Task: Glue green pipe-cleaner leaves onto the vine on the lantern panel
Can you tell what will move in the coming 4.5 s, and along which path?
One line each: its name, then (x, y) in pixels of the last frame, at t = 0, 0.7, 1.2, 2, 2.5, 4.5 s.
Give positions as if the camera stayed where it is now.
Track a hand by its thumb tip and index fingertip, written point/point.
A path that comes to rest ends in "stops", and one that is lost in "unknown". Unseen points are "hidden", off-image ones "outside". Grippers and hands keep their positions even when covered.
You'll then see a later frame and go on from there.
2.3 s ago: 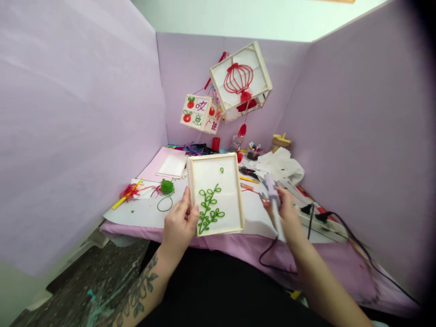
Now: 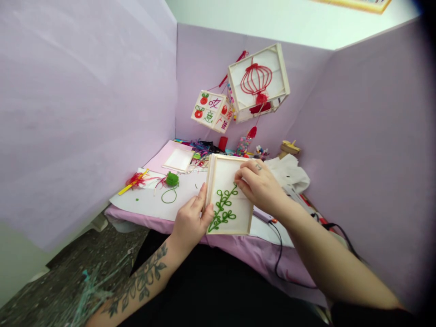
small green pipe-cleaner leaf: (236, 183) (234, 184) (234, 184) (233, 184) (232, 183) (225, 177)
left hand: (210, 205)/(207, 182) (209, 205)/(205, 183) (209, 205)/(204, 183) (210, 206)/(205, 184) (207, 205)/(203, 184) (205, 199)/(196, 180)
right hand: (237, 177)/(236, 182) (251, 190)/(247, 188) (243, 195)/(237, 191) (245, 193)/(238, 190) (250, 186)/(251, 183) (304, 217)/(286, 210)

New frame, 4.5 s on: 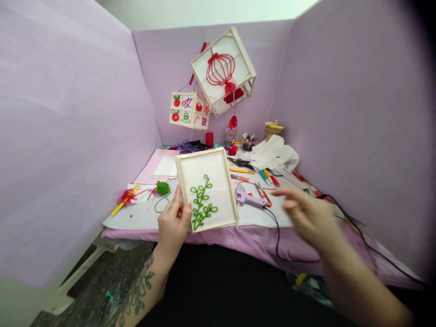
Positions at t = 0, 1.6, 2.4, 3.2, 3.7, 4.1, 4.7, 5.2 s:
triangular wooden lantern with green vine: (208, 190) (204, 189) (198, 190) (200, 193) (205, 193) (207, 195) stops
small green pipe-cleaner leaf: (206, 177) (202, 177) (195, 179) (196, 182) (203, 182) (208, 185) (211, 187) (211, 187)
thin wooden stick: hidden hidden hidden hidden (246, 147) (236, 189) (229, 195) (227, 194)
left hand: (189, 203)/(179, 187) (186, 203)/(176, 188) (181, 204)/(168, 191) (179, 208)/(171, 192) (184, 207)/(176, 191) (189, 212)/(179, 193) stops

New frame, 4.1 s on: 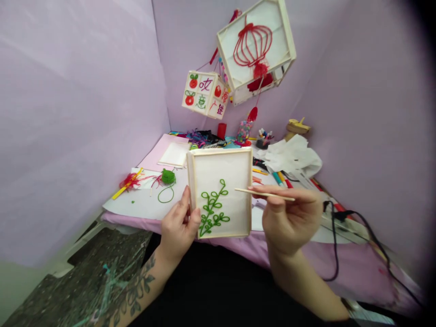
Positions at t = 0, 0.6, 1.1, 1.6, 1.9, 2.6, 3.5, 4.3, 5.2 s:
thin wooden stick: (264, 194) (254, 200) (251, 198) (272, 201) (289, 204) (256, 206) (251, 203) stops
right hand: (273, 197)/(281, 194) (255, 205)/(260, 202) (251, 202)/(256, 203) unknown

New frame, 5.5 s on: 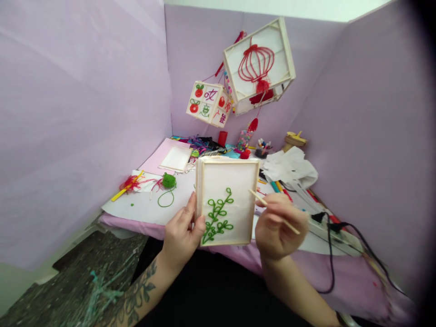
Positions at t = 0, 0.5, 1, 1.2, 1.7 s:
triangular wooden lantern with green vine: (227, 201) (223, 195) (247, 96) (222, 152) (217, 169)
small green pipe-cleaner leaf: (228, 191) (225, 181) (249, 87) (224, 145) (218, 168)
thin wooden stick: (275, 212) (266, 192) (285, 113) (248, 156) (241, 171)
left hand: (202, 216)/(195, 191) (200, 205)/(194, 184) (214, 120)/(208, 105) (202, 158)/(200, 156) (198, 179)/(197, 175)
right hand: (271, 212)/(268, 207) (252, 206)/(257, 206) (260, 131)/(276, 129) (237, 162)/(247, 162) (231, 181)/(235, 180)

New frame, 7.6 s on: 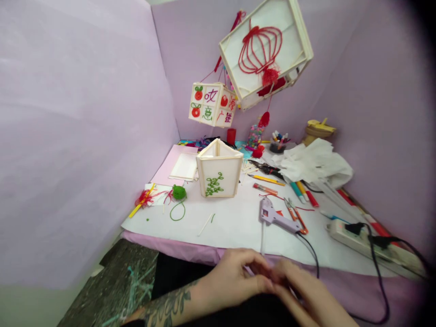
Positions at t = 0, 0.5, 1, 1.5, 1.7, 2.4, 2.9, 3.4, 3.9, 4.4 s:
left hand: (275, 288)/(271, 278) (219, 261)/(228, 254) (221, 240)/(227, 237) (224, 215)/(230, 214) (215, 206)/(220, 207) (196, 185)/(198, 190) (201, 183)/(200, 189) (203, 180)/(194, 188) (127, 270)/(136, 258) (141, 266)/(142, 273)
right hand: (274, 285)/(273, 291) (232, 261)/(222, 265) (235, 252)/(220, 242) (240, 223)/(227, 206) (234, 217)/(220, 204) (235, 214)/(224, 207) (228, 217)/(221, 209) (231, 218)/(224, 210) (237, 220)/(230, 214) (228, 221)/(222, 220)

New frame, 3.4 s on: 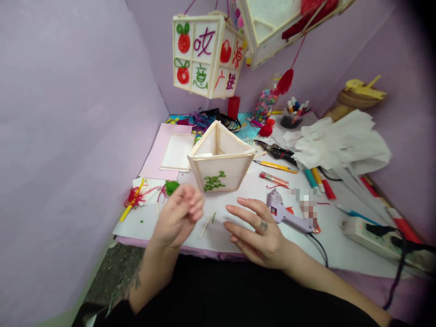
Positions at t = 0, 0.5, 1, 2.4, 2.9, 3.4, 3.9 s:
triangular wooden lantern with green vine: (221, 161) (221, 161) (221, 161) (221, 161) (236, 158) (232, 137) (230, 123)
small green pipe-cleaner leaf: (221, 173) (221, 173) (221, 173) (221, 173) (233, 166) (230, 141) (229, 124)
left hand: (196, 200)/(186, 206) (128, 274)/(136, 257) (142, 265)/(145, 270) (222, 230)/(224, 237) (214, 227)/(212, 229) (205, 220)/(204, 221) (200, 215)/(202, 218)
right hand: (236, 234)/(227, 227) (243, 237)/(234, 232) (230, 223)/(223, 221) (251, 178)/(244, 159) (230, 150)/(233, 151) unknown

